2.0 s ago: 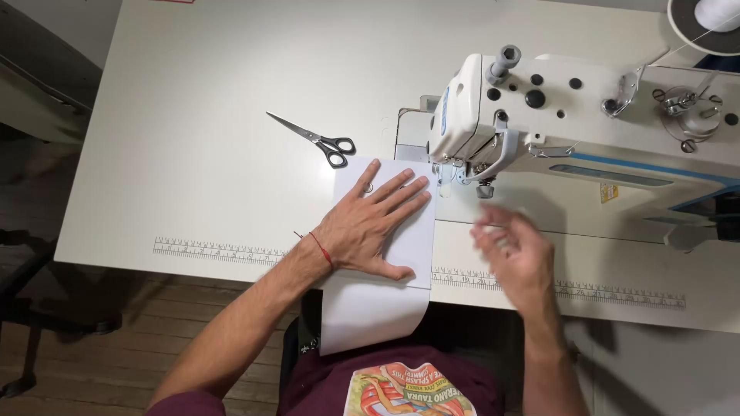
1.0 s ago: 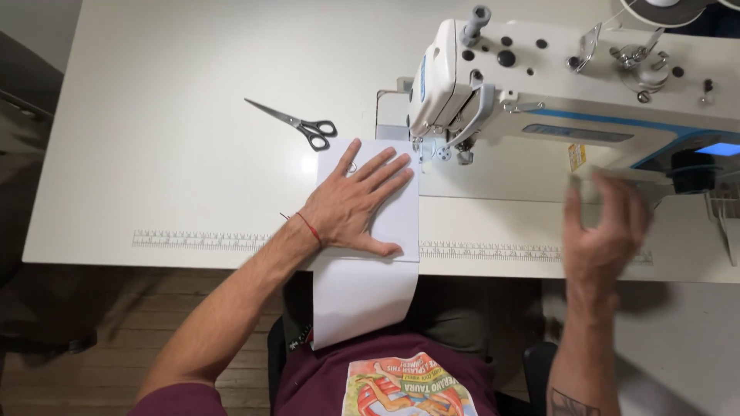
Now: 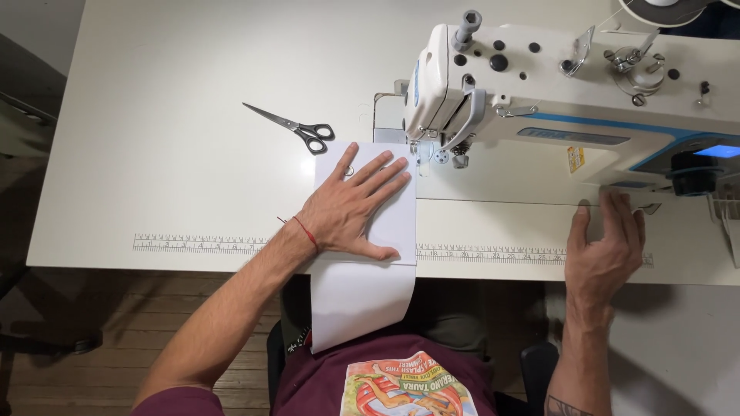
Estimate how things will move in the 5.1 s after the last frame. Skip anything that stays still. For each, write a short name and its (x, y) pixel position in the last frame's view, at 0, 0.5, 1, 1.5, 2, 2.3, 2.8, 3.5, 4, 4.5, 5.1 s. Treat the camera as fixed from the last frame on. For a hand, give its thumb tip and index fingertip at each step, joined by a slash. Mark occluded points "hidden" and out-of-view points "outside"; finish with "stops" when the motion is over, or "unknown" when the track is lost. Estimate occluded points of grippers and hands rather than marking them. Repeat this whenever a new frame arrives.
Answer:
white fabric panel with two eyelets: (364, 258) (365, 258) (364, 252) (366, 245) (365, 229) (364, 220) (366, 210) (368, 198) (369, 189) (370, 183) (368, 173)
left hand: (397, 258)/(408, 173) (396, 259)/(408, 174) (397, 258)/(408, 172) (397, 249)/(408, 164) (397, 237)/(408, 150) (396, 230)/(408, 144) (399, 217)/(408, 170) (404, 205)/(410, 155) (405, 192)/(412, 142) (405, 177)/(414, 131) (404, 163)/(411, 117)
right hand: (587, 210)/(605, 193) (555, 224)/(570, 216) (408, 286)/(408, 266) (408, 280)/(409, 260) (406, 271)/(408, 248) (402, 267)/(409, 243) (398, 260)/(410, 230) (402, 241)/(413, 215) (403, 227)/(414, 200) (406, 232)/(411, 210) (477, 217)/(490, 200)

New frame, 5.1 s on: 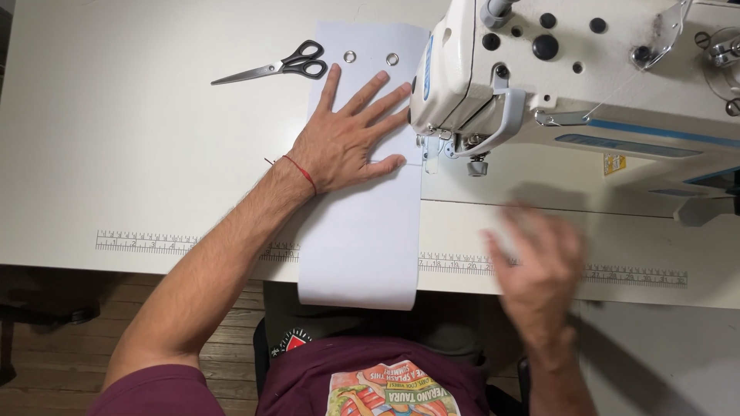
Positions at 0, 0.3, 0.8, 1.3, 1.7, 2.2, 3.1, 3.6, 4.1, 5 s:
black-handled scissors: (276, 68) (276, 68) (276, 68) (276, 68) (276, 68) (276, 68) (237, 108) (361, 184) (350, 174) (272, 101)
white fabric panel with two eyelets: (363, 171) (362, 165) (362, 153) (363, 153) (362, 153) (363, 155) (332, 164) (279, 169) (279, 182) (253, 172)
left hand: (405, 161)/(416, 105) (404, 154)/(405, 121) (403, 139)/(402, 108) (404, 138)/(404, 106) (404, 139)/(413, 100) (406, 137)/(424, 87) (363, 188)/(379, 92) (319, 142)/(314, 118) (273, 53)/(261, 41) outside
right hand: (486, 229)/(503, 211) (606, 223)/(668, 201) (617, 224)/(682, 206) (619, 224)/(693, 208) (629, 231)/(648, 214) (508, 252)/(513, 237) (260, 161)/(271, 147) (377, 185)/(364, 224) (354, 180)/(348, 205) (294, 106)/(286, 157)

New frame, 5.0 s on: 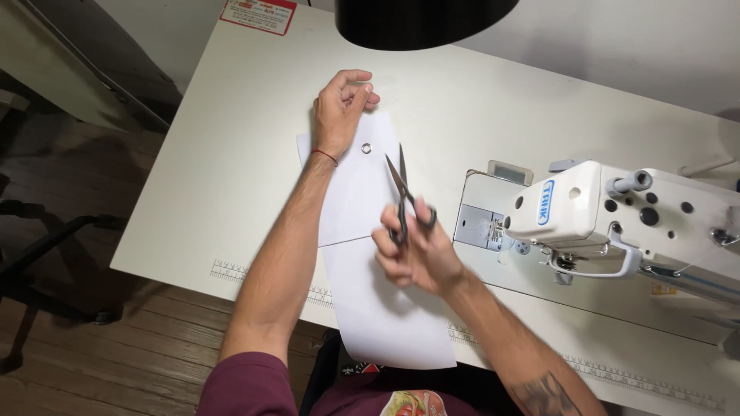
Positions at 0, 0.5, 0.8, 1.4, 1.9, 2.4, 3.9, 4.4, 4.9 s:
black-handled scissors: (404, 192) (384, 137) (384, 197) (583, 329) (609, 293) stops
white fabric panel with two eyelets: (372, 243) (362, 249) (364, 249) (368, 255) (389, 323) (438, 290) (453, 224) stops
left hand: (368, 86)/(370, 80) (366, 86)/(369, 81) (292, 61)/(281, 54) (393, 178)/(399, 144) (385, 315)/(388, 269) (431, 333)/(452, 291) (466, 310)/(481, 245) (465, 309)/(486, 244) (470, 324)/(487, 244)
right hand: (419, 198)/(399, 233) (391, 129)/(375, 157) (385, 211)/(377, 234) (578, 366)/(598, 356) (550, 345)/(548, 328) (482, 278)/(501, 234) (462, 353)/(474, 321) (461, 354)/(473, 321) (533, 252)/(526, 253)

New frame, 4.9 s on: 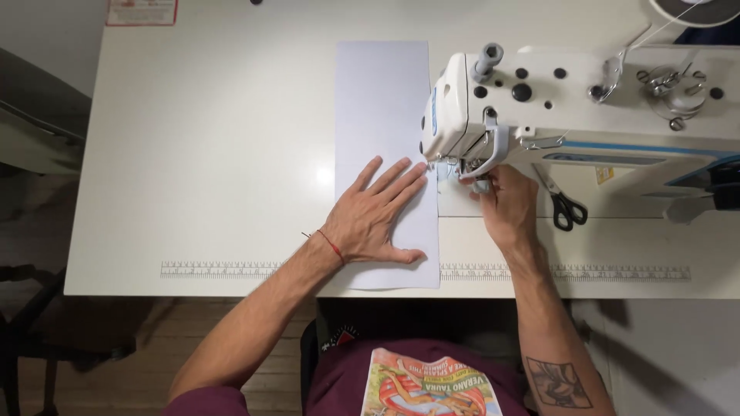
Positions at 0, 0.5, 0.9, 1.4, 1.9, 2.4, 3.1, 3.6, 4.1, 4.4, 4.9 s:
left hand: (424, 258)/(426, 178) (423, 264)/(423, 174) (421, 262)/(423, 172) (421, 266)/(423, 177) (419, 267)/(421, 178) (422, 270)/(427, 193) (425, 289)/(434, 228) (425, 285)/(434, 231) (425, 286)/(436, 231) (427, 281)/(426, 233) (421, 279)/(438, 235)
right hand: (474, 173)/(470, 177) (587, 198)/(602, 197) (614, 227)/(632, 210) (615, 226)/(632, 210) (603, 231)/(635, 219) (440, 301)/(448, 286) (439, 278)/(434, 272) (447, 277)/(441, 256) (438, 307)/(437, 286) (428, 309)/(436, 288) (429, 305)/(436, 286)

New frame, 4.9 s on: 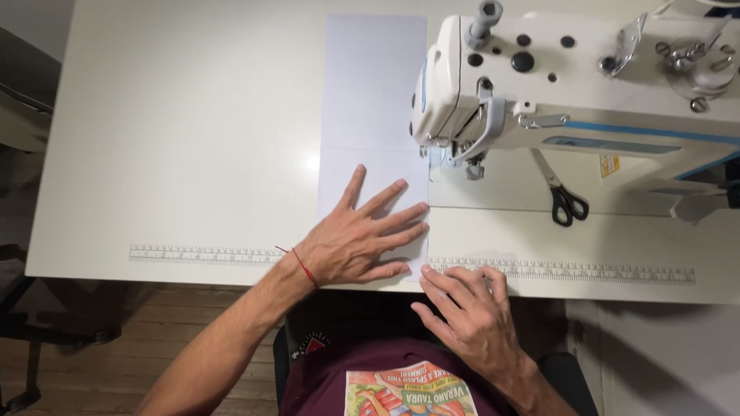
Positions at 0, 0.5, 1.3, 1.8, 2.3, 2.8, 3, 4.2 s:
white fabric panel with two eyelets: (373, 150) (373, 148) (376, 146) (378, 148) (374, 144) (373, 142) (373, 139) (375, 110)
left hand: (408, 272)/(428, 225) (412, 268)/(417, 224) (405, 242)/(410, 235) (415, 254)/(413, 239) (409, 268)/(419, 184) (407, 263)/(417, 172) (407, 262)/(416, 167) (410, 240)/(418, 146)
right hand: (415, 300)/(423, 280) (421, 291)/(427, 268) (431, 261)/(432, 242) (430, 258)/(429, 223) (419, 260)/(418, 234) (417, 255)/(420, 226) (418, 252)/(421, 222) (416, 238)/(421, 215)

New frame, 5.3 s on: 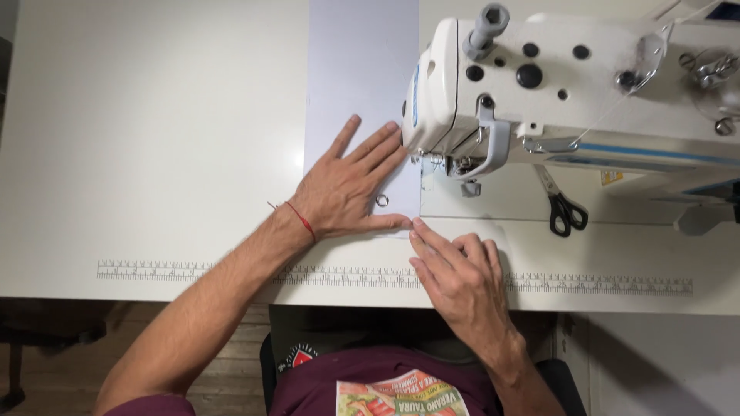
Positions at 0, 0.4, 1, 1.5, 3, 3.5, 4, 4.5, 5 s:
white fabric panel with two eyelets: (362, 106) (362, 101) (362, 87) (361, 77) (365, 69) (365, 70) (365, 70) (365, 70) (365, 60)
left hand: (409, 228)/(410, 142) (408, 229)/(407, 138) (409, 214)/(415, 124) (407, 203)/(417, 111) (401, 172)/(413, 145) (402, 173)/(413, 145) (408, 194)/(402, 182) (402, 201)/(399, 183) (398, 182)/(393, 182)
right hand: (412, 261)/(414, 231) (415, 259)/(416, 231) (427, 262)/(436, 223) (592, 249)/(616, 240) (419, 194)/(413, 179) (423, 195)/(420, 184) (418, 182)/(420, 176) (424, 189)/(421, 175) (429, 190)/(424, 181)

